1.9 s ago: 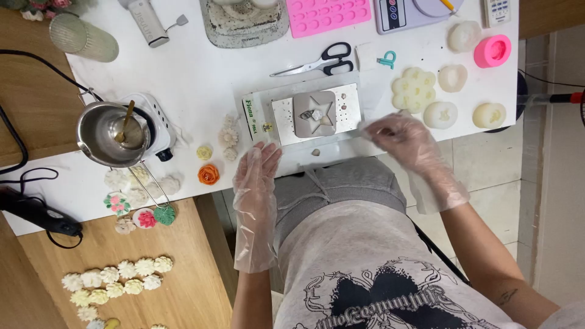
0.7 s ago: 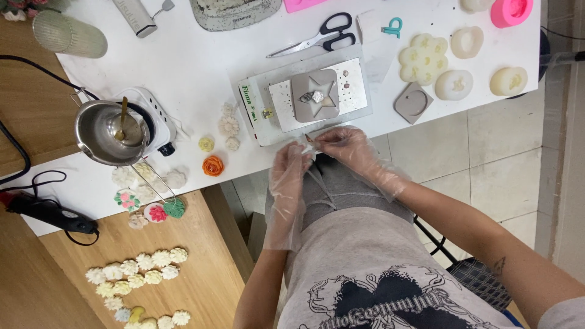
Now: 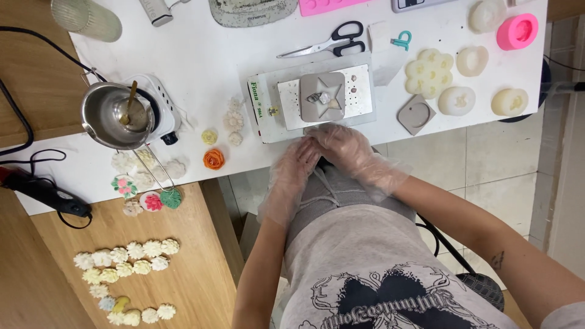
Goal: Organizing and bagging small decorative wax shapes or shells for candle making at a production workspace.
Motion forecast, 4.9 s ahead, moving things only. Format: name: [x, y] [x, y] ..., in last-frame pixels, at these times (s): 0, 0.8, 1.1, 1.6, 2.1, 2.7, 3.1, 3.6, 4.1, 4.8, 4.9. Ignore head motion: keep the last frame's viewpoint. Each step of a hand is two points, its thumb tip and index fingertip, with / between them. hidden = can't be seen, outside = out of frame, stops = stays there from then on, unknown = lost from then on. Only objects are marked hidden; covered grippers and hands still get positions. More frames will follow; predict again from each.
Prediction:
orange-brown seashell: [323, 133] [338, 130] [330, 105] [317, 111] [318, 109] [324, 109] [327, 107] [330, 110] hidden hidden hidden
left hand: [296, 141]/[309, 137] [304, 138]/[309, 135] [306, 137]/[308, 132] [304, 140]/[304, 132] [306, 139]/[306, 131] [315, 130]/[307, 113] [319, 131]/[314, 106] [322, 128]/[321, 102] [316, 122]/[322, 104] [325, 124]/[332, 106] [323, 129]/[330, 106]
right hand: [316, 145]/[311, 132] [343, 137]/[343, 128] [342, 107]/[335, 94] [330, 112]/[322, 102] [331, 109]/[317, 95] [337, 108]/[326, 101] [337, 105]/[328, 93] [335, 107]/[330, 99] [337, 104]/[333, 92] stops

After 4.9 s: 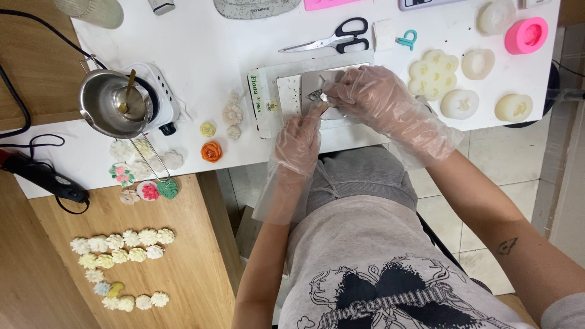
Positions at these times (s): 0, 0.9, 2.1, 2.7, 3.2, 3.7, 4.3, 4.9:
left hand: [316, 127]/[323, 104] [312, 129]/[309, 108] [318, 128]/[316, 106] [314, 129]/[317, 105] [312, 129]/[321, 107] [316, 129]/[325, 107] [318, 129]/[321, 107] [316, 131]/[326, 107]
right hand: [335, 103]/[327, 91] [325, 101]/[324, 88] [335, 114]/[331, 102] [332, 112]/[329, 100] [335, 112]/[334, 106] [339, 104]/[336, 89] stops

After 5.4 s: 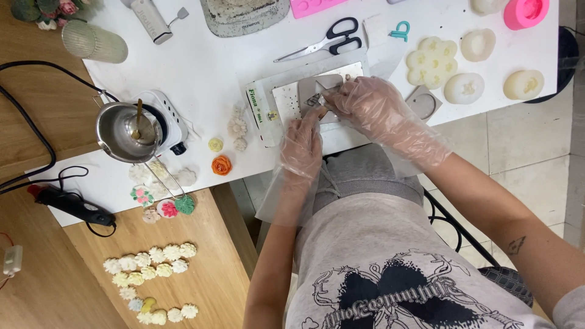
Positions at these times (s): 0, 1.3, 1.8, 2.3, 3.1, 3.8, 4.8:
left hand: [314, 131]/[320, 108] [314, 134]/[306, 128] [314, 134]/[306, 127] [312, 134]/[305, 127] [317, 123]/[308, 122] [310, 117]/[302, 118] [313, 118]/[305, 128]
right hand: [336, 110]/[326, 93] [336, 126]/[327, 116] [341, 125]/[330, 113] [344, 126]/[326, 115] [345, 124]/[326, 110] [355, 97]/[355, 91] [409, 3]/outside

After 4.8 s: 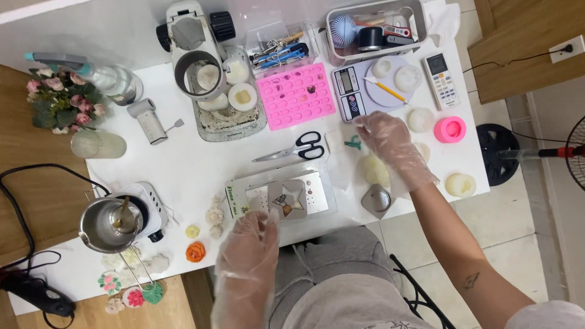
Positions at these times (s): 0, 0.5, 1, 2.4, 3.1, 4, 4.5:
small brown shell fragment: hidden [310, 59] [310, 59] [310, 59] [310, 59] [310, 59] [319, 70]
right hand: [359, 127]/[357, 122] [325, 85]/[326, 80] [320, 92]/[320, 83] [320, 100]/[319, 95] [318, 101]/[318, 93] [323, 106]/[323, 95] [318, 107]/[328, 105]

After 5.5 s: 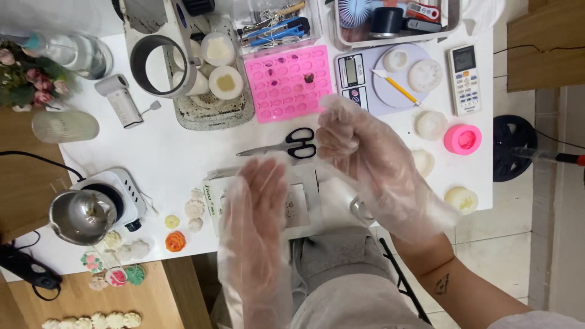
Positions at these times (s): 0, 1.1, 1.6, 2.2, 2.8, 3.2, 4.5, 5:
small brown shell fragment: hidden outside outside [296, 309] [296, 324] hidden hidden hidden
left hand: [247, 186]/[263, 162] outside/[288, 291] outside outside/[301, 282] outside/[306, 285] [187, 299]/[200, 280] [294, 226]/[291, 224] [286, 239]/[286, 231]
right hand: [349, 105]/[347, 124] [406, 288]/[373, 264] [380, 282]/[354, 264] [380, 261]/[357, 254] [365, 259]/[346, 254] [325, 235]/[316, 238] unknown

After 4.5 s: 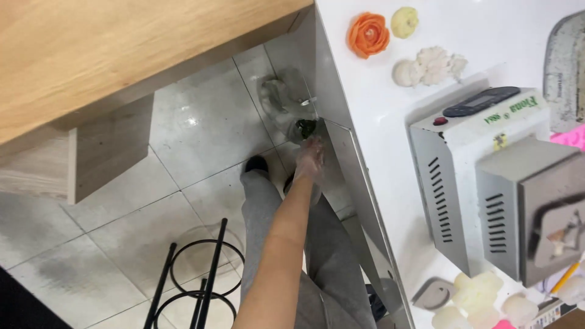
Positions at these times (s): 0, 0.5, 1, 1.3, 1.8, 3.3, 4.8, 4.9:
left hand: [316, 142]/[311, 135] [293, 137]/[298, 131] [334, 141]/[333, 156] [333, 137]/[332, 151] [424, 138]/[419, 144] outside outside outside

